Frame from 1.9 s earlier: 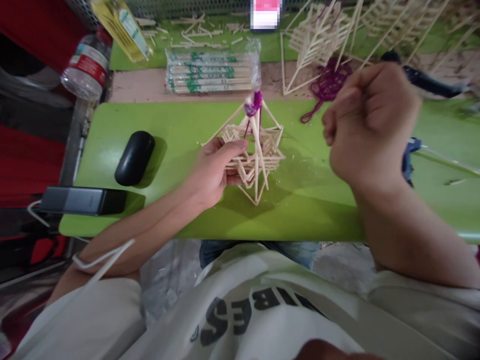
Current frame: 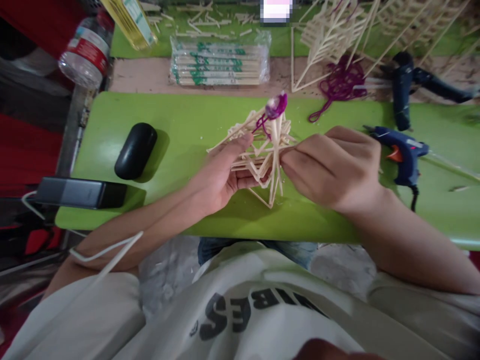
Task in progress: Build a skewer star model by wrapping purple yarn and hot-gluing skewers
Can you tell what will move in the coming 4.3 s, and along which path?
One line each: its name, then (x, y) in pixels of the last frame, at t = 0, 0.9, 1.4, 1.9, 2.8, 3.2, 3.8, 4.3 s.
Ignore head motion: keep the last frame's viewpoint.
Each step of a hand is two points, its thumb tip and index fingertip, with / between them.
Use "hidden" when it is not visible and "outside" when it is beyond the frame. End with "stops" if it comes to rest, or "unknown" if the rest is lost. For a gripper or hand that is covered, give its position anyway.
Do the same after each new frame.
skewer star model with purple yarn tip: (259, 152) (260, 148) (257, 145) (256, 142) (256, 143) (255, 141) (263, 146) (265, 147)
left hand: (254, 120)/(260, 136) (252, 119)/(252, 134) (251, 117)/(252, 129) (247, 116)/(249, 126) (248, 118)/(250, 128) (249, 117)/(251, 129) (265, 128)/(260, 137) (263, 127)/(257, 133)

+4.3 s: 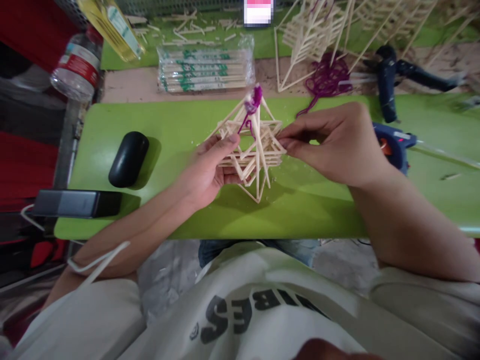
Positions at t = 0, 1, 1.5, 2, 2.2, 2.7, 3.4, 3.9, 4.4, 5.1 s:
skewer star model with purple yarn tip: (252, 148) (257, 148) (260, 141) (277, 154) (277, 154) (278, 153) (277, 154) (279, 158) (278, 159) (253, 159)
left hand: (246, 129)/(244, 134) (245, 128)/(248, 138) (233, 121)/(246, 134) (252, 140)/(264, 141) (252, 142)/(266, 147) (253, 139)/(267, 141) (252, 145)/(266, 146) (257, 146)/(266, 148) (256, 146)/(265, 139) (252, 145)/(245, 146)
right hand: (280, 144)/(275, 143) (314, 113)/(318, 123) (267, 150)/(277, 150) (264, 168)/(262, 169) (273, 165)/(259, 170) (279, 157)/(265, 172) (269, 169)/(266, 163) (254, 178)/(256, 163) unknown

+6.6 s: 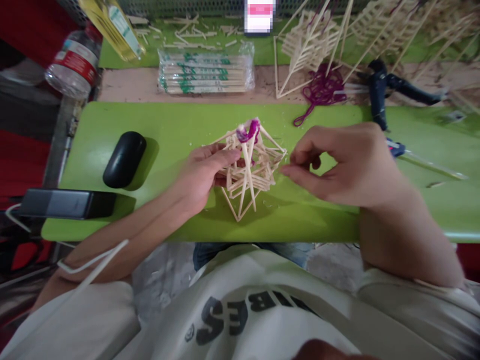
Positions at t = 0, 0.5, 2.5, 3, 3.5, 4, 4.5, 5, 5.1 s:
left hand: (248, 147)/(240, 156) (248, 149)/(242, 157) (249, 150)/(244, 160) (250, 150)/(243, 159) (244, 154)/(247, 161) (244, 145)/(242, 155) (249, 151)/(239, 160) (250, 153)/(245, 160) (254, 154)/(244, 164)
right hand: (287, 161)/(303, 164) (299, 135)/(301, 136) (293, 241)/(296, 233) unknown

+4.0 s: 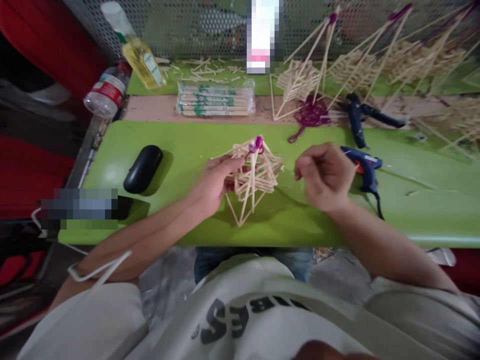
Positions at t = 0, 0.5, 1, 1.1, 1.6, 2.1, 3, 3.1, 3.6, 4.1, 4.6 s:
left hand: (250, 157)/(248, 165) (254, 162)/(245, 170) (255, 163)/(250, 170) (259, 164)/(250, 173) (256, 164)/(239, 174) (251, 162)/(238, 172) (255, 164)/(244, 172) (254, 163)/(245, 172) (255, 162)/(247, 167) (230, 149)/(224, 153) (230, 153)/(238, 154)
right hand: (299, 163)/(297, 169) (282, 176)/(278, 171) (280, 177)/(275, 179) (281, 178)/(276, 180) (329, 128)/(316, 157) (285, 159)/(289, 173) (272, 171)/(276, 193) (271, 169)/(277, 192) (279, 158)/(278, 185) (312, 163)/(307, 182) (250, 175)/(265, 184)

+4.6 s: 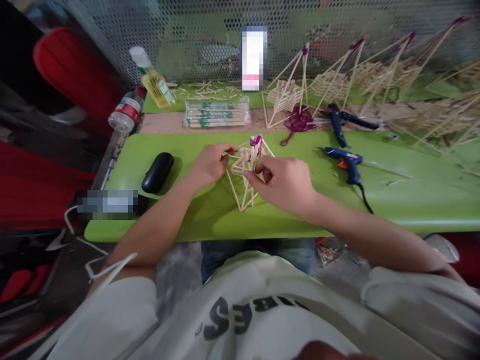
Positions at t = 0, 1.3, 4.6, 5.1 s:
skewer star model with purple yarn tip: (249, 168) (279, 147) (259, 145) (259, 144)
skewer star model with purple yarn tip: (286, 96) (286, 96) hidden (413, 133)
left hand: (231, 156)/(237, 157) (228, 146)/(230, 152) (227, 155)/(227, 155) (226, 154)/(227, 155)
right hand: (249, 171)/(262, 178) (284, 117)/(291, 115) unknown

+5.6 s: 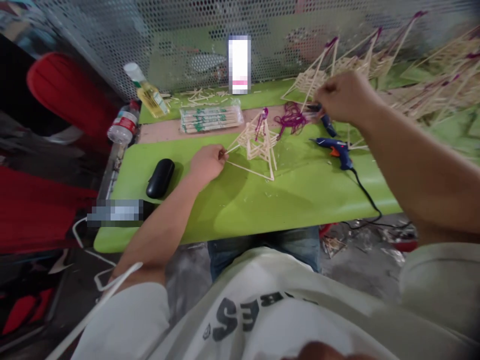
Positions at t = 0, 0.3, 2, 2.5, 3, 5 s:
skewer star model with purple yarn tip: (257, 142) (261, 146) (268, 81) stops
right hand: (312, 92)/(315, 101) (251, 129)/(260, 124) (273, 36)/(286, 37) unknown

